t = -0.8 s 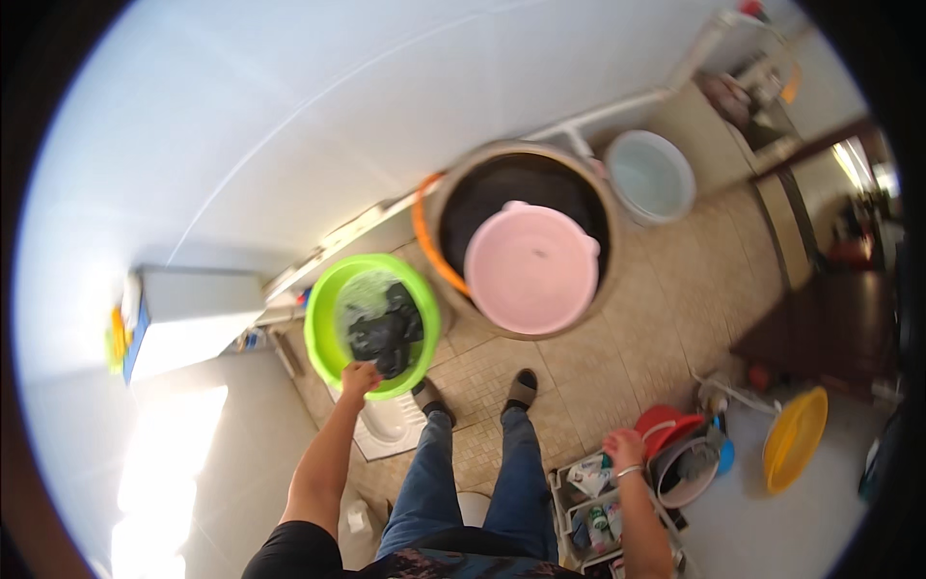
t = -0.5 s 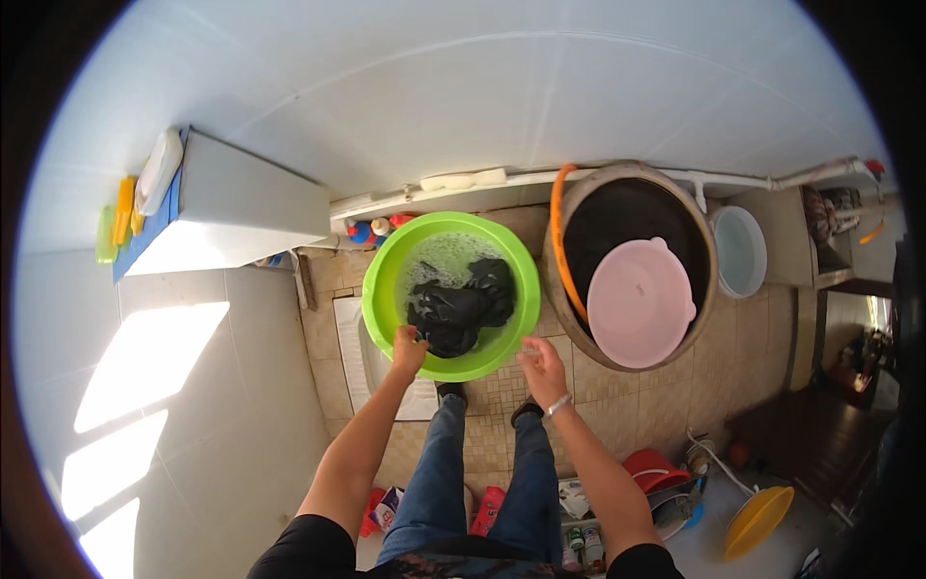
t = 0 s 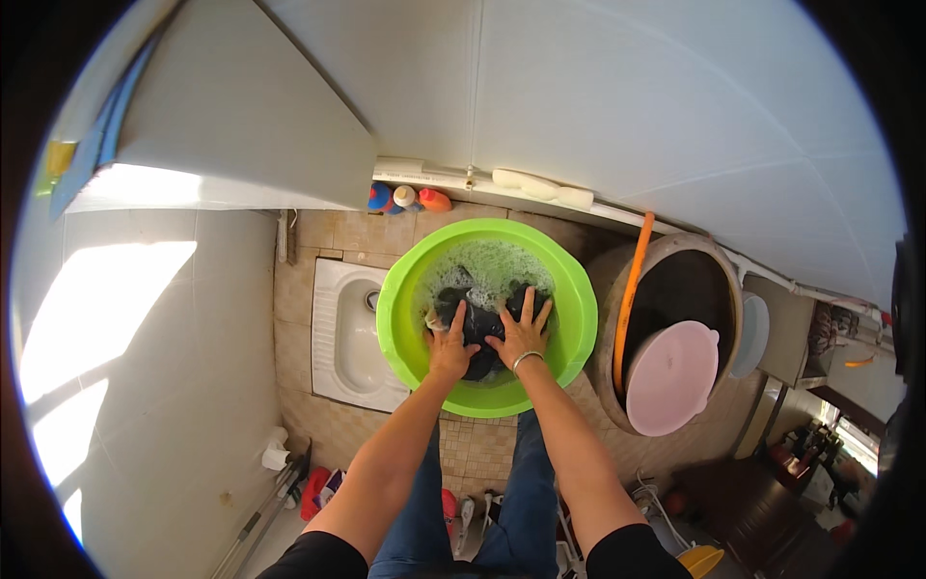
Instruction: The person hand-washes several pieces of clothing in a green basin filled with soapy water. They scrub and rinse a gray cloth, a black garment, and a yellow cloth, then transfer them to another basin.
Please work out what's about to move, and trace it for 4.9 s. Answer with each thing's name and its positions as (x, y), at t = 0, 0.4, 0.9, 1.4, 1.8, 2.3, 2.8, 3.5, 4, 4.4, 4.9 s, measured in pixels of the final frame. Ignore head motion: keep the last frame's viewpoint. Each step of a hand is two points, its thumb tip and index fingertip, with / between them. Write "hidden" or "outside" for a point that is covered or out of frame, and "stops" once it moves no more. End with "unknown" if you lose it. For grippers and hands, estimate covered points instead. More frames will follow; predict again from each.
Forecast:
black garment with khaki lining: (483, 321) (492, 309) (460, 336) (488, 330) (479, 321) (477, 310) (477, 346) outside (527, 363) (473, 323) (474, 320)
left hand: (475, 349)/(461, 302) (472, 330)/(467, 304) (418, 298)/(463, 293) (452, 348)/(441, 333) (465, 335)/(453, 308) (457, 354)/(452, 335) (454, 388)/(435, 366) (500, 466)/(408, 310) (436, 322)/(444, 311) (459, 362)/(450, 348) (544, 397)/(509, 358)
right hand: (490, 341)/(501, 303) (501, 307)/(506, 279) (423, 388)/(444, 372) (532, 318)/(522, 288) (488, 325)/(490, 300) (475, 344)/(473, 313) (490, 362)/(486, 310) outside (610, 407)/(642, 348) (520, 310)/(514, 328) (517, 344)/(509, 312)

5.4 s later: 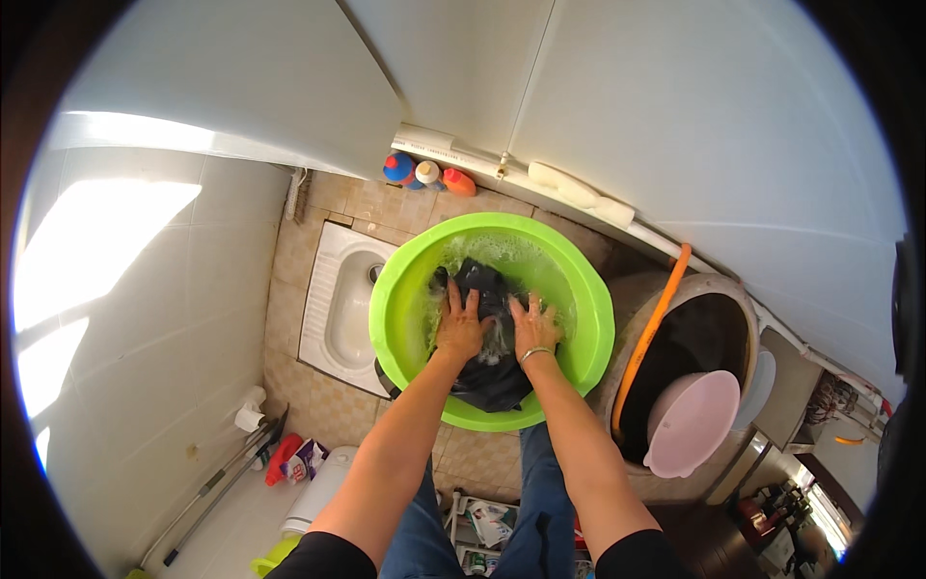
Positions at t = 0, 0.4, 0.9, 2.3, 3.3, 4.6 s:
black garment with khaki lining: (486, 336) (476, 341) (468, 361) (487, 342) (494, 311) (489, 320)
left hand: (490, 318)/(473, 281) (469, 281)/(480, 278) (456, 299)/(478, 301) (462, 317)/(485, 305) (479, 328)/(454, 295) (465, 313)/(438, 284)
right hand: (531, 327)/(512, 298) (497, 319)/(489, 304) (458, 307)/(477, 319) (497, 279)/(512, 274) (531, 332)/(531, 274) (514, 308)/(556, 279)

